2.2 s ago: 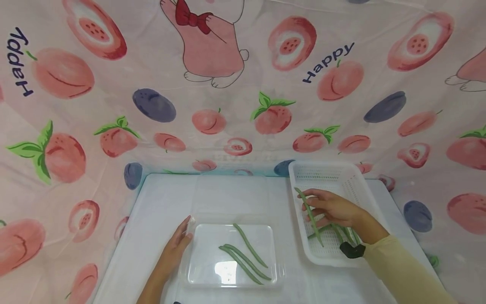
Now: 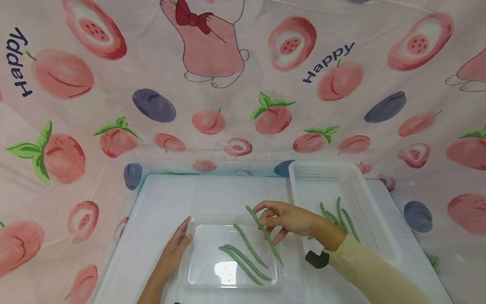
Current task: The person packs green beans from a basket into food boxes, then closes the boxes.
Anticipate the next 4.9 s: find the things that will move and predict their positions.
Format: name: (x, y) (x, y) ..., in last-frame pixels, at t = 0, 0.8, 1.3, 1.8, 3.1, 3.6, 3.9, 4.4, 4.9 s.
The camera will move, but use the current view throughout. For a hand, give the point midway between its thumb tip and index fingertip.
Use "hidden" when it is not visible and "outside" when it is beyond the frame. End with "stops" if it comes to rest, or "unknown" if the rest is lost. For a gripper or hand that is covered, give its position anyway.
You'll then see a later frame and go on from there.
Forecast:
green bean: (267, 235) (255, 252) stops
green bean: (329, 219) (329, 219) (329, 219) (329, 219) (329, 219) (329, 219) (336, 227) stops
right hand: (258, 218) (263, 213) (287, 203) (322, 193) (330, 210) (327, 212) (325, 212) stops

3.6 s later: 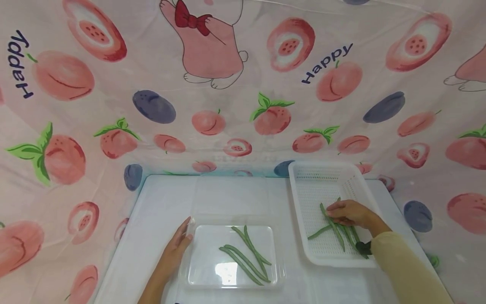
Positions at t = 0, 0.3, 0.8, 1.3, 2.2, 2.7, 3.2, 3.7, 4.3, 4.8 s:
green bean: (334, 227) (334, 227) (334, 226) (333, 226) (329, 221) (327, 215) (313, 215) (295, 224) (276, 230) (267, 235)
right hand: (327, 213) (325, 212) (323, 215) (324, 216) (324, 207) (320, 200) (309, 204) (288, 213) (270, 217) (260, 222)

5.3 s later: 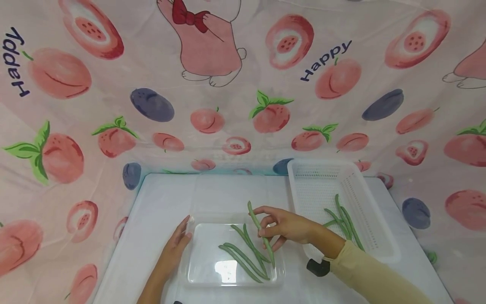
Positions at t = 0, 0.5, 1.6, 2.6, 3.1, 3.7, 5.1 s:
green bean: (263, 233) (262, 234) (248, 251) stops
right hand: (256, 223) (256, 223) (267, 219) (324, 197) (335, 198) (335, 198) (333, 204)

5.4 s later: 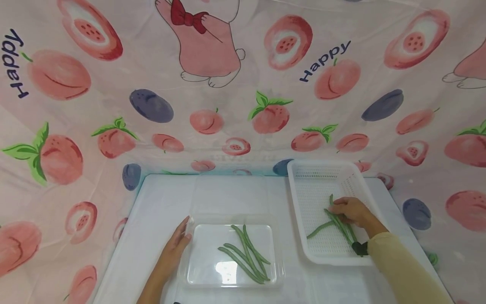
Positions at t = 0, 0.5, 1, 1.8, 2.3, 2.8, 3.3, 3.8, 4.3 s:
green bean: (338, 220) (334, 220) (335, 217) (325, 208) (311, 209) (291, 220) (271, 229) (264, 232) (263, 233)
right hand: (333, 207) (328, 208) (329, 204) (319, 197) (304, 199) (284, 207) (263, 216) (255, 220) (256, 219)

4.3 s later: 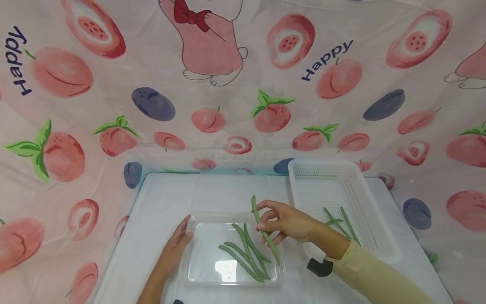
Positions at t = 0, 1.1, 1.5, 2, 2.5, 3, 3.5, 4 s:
green bean: (264, 231) (244, 253) stops
right hand: (257, 218) (262, 217) (275, 211) (299, 206) (330, 198) (341, 202) (333, 207) (333, 213)

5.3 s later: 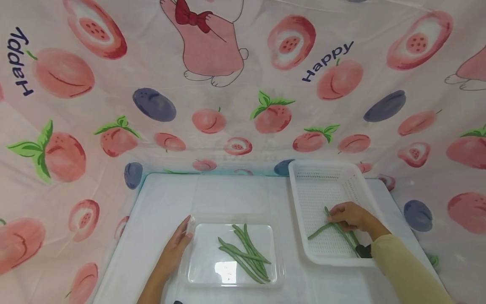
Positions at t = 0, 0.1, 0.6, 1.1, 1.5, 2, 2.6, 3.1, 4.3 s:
green bean: (341, 231) (341, 232) (336, 224) (333, 213) (321, 212) (301, 221) (280, 234) (271, 237) (268, 238)
right hand: (329, 218) (329, 217) (328, 208) (329, 197) (318, 197) (295, 205) (273, 215) (263, 220) (259, 220)

